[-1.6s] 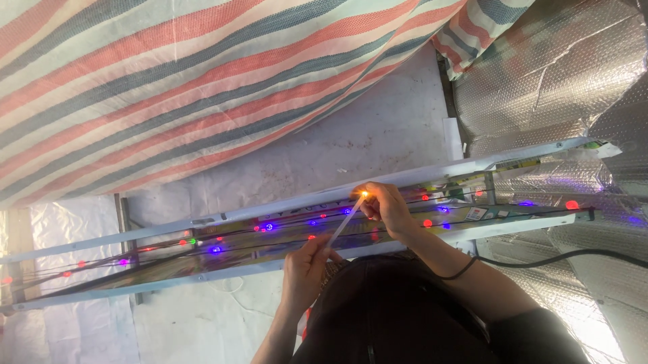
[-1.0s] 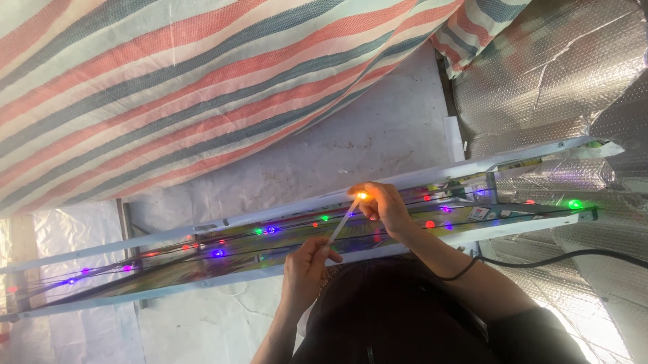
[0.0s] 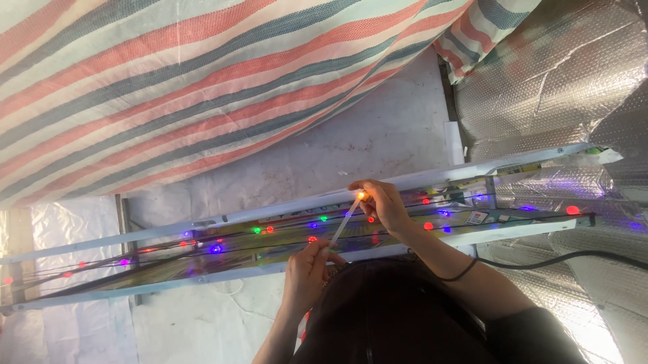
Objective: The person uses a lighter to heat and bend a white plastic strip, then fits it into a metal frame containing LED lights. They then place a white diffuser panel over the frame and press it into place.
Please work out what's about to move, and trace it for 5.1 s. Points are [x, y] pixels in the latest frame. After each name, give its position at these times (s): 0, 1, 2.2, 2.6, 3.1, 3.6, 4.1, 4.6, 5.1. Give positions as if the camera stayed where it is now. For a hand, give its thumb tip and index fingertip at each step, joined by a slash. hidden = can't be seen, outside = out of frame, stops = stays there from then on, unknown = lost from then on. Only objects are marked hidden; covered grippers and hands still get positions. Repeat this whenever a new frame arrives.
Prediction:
white plastic stick: [343, 224] [339, 225] [336, 231] [368, 198] [374, 167] [347, 182] [322, 196] [329, 185] [338, 178]
purple lighter: [367, 203] [361, 202] [347, 240] [374, 207] [365, 184] [340, 197] [323, 208] [326, 202] [337, 194]
left hand: [324, 252]/[336, 246] [322, 253]/[330, 248] [331, 243]/[340, 240] [307, 225]/[311, 222] [309, 210]/[307, 200] [310, 203]/[311, 207] [309, 202]/[310, 206] [311, 205]/[308, 206] [314, 206]/[309, 206]
right hand: [366, 185]/[348, 191] [362, 186]/[345, 189] [334, 231]/[331, 224] [350, 198]/[350, 194] [341, 182]/[346, 184] [328, 195]/[330, 190] [316, 199]/[318, 195] [332, 202]/[336, 198] [343, 196]/[349, 193]

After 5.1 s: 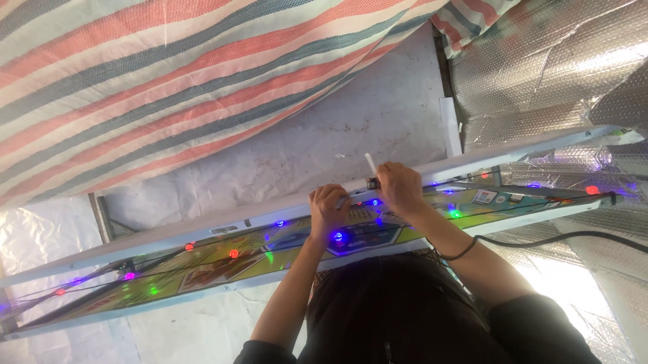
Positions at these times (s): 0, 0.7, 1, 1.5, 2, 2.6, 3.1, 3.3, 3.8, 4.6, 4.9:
white plastic stick: [373, 166] [442, 161] [449, 157] [447, 150] [449, 150] [449, 155] [439, 144] [441, 144] [442, 146] [438, 148] [435, 146]
purple lighter: [373, 183] [417, 168] [419, 164] [418, 156] [422, 157] [423, 164] [412, 156] stops
left hand: [352, 197]/[348, 197] [351, 192]/[346, 190] [353, 187]/[353, 178] [363, 181]/[359, 180] [363, 197]/[364, 174] [360, 203]/[364, 177] [365, 200]/[364, 176] [363, 199]/[364, 175] [364, 200]/[366, 175] [335, 195]/[336, 193] [338, 194]/[336, 193]
right hand: [378, 185]/[385, 181] [400, 165]/[403, 165] [406, 153]/[410, 154] [407, 145]/[410, 149] [407, 147]/[411, 150] [409, 152]/[414, 155] [402, 140]/[407, 140] [404, 140]/[408, 141] [405, 142]/[409, 142] [407, 144]/[412, 147] [399, 147]/[404, 147]

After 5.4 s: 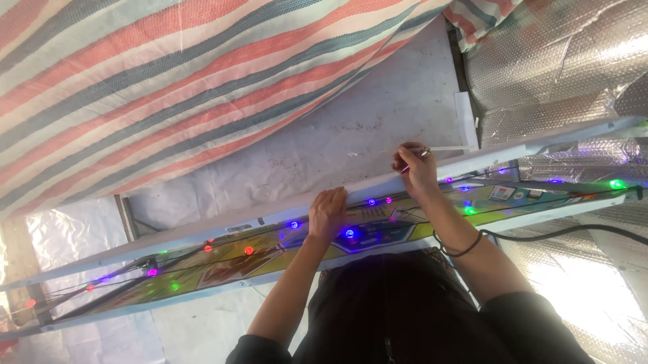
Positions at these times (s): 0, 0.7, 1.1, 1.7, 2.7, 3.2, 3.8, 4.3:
white plastic stick: [437, 149] [442, 148] [520, 157] [614, 170] [607, 152] [603, 143] [590, 145] hidden
purple lighter: [414, 161] [422, 157] [501, 157] [602, 186] [596, 172] [609, 154] [602, 153] [590, 151]
left hand: [343, 197]/[345, 192] [358, 191]/[364, 177] [375, 191]/[379, 173] [379, 187]/[382, 157] [382, 188]/[384, 166] [389, 190]/[388, 165] [395, 191]/[399, 166] [396, 194]/[395, 165]
right hand: [398, 147]/[403, 147] [409, 143]/[413, 144] [482, 142]/[486, 138] [595, 190]/[608, 199] [593, 178]/[600, 181] [608, 160]/[615, 150] [602, 155]/[613, 165] [592, 146]/[596, 133]

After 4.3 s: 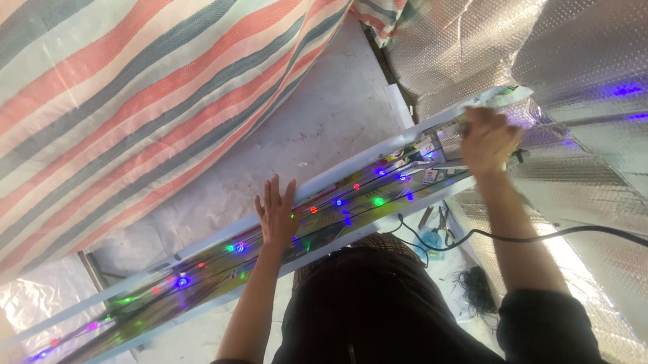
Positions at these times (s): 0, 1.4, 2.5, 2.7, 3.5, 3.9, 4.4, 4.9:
purple lighter: [465, 129] [274, 228] [341, 175] [337, 177] [388, 151] [382, 148] [380, 147] [406, 146]
left hand: [304, 208]/[292, 182] [248, 235]/[244, 223] [280, 208]/[281, 199] [295, 200]/[297, 188] [330, 163]/[329, 162] [336, 160]/[338, 156] [339, 161]/[345, 150] [210, 256]/[195, 255]
right hand: [465, 124]/[465, 113] [265, 226]/[269, 212] [343, 175]/[344, 173] [339, 176]/[337, 170] [383, 147]/[380, 137] [383, 145]/[383, 140] [385, 149]/[382, 142] [392, 139]/[390, 133]

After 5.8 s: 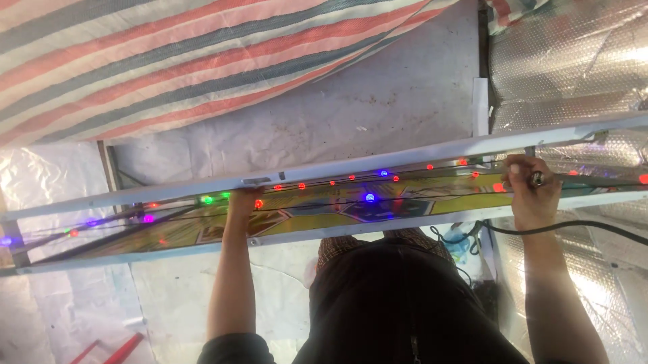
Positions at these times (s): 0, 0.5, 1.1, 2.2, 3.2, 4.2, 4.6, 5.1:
purple lighter: [537, 179] [523, 195] [556, 153] [576, 178] [453, 185] [447, 221] [446, 224] [488, 211]
white diffuser panel: hidden [368, 179] [379, 173] [400, 176] [389, 162] [413, 173] [418, 173] [412, 169]
left hand: [258, 194]/[256, 187] [253, 189]/[252, 189] [237, 176]/[233, 171] [259, 216]/[241, 198] [242, 203]/[230, 185] [386, 244]/[383, 237] [383, 220]/[386, 219] [376, 217]/[380, 223]
right hand: [513, 169]/[513, 161] [509, 181]/[510, 171] [532, 149]/[540, 146] [562, 180]/[567, 169] [449, 178]/[447, 163] [445, 218]/[449, 211] [445, 222]/[448, 212] [475, 202]/[466, 209]

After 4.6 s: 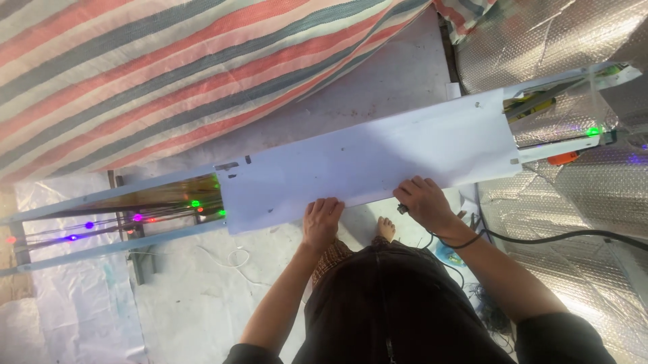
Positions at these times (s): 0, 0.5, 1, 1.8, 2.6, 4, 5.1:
purple lighter: [402, 208] [438, 191] [430, 193] [429, 194] [430, 195] [460, 197] [506, 172]
white diffuser panel: [369, 162] [363, 158] [362, 155] [361, 157] stops
left hand: [340, 206]/[342, 205] [334, 205]/[338, 210] [338, 211]/[336, 208] [276, 214]/[273, 218] [312, 208]/[311, 209] [310, 213]/[310, 213] [307, 210]/[305, 214]
right hand: [402, 207]/[401, 196] [425, 184]/[419, 192] [419, 180]/[418, 187] [418, 181]/[421, 189] [419, 183]/[420, 192] [459, 178]/[463, 175] [489, 163]/[495, 168]

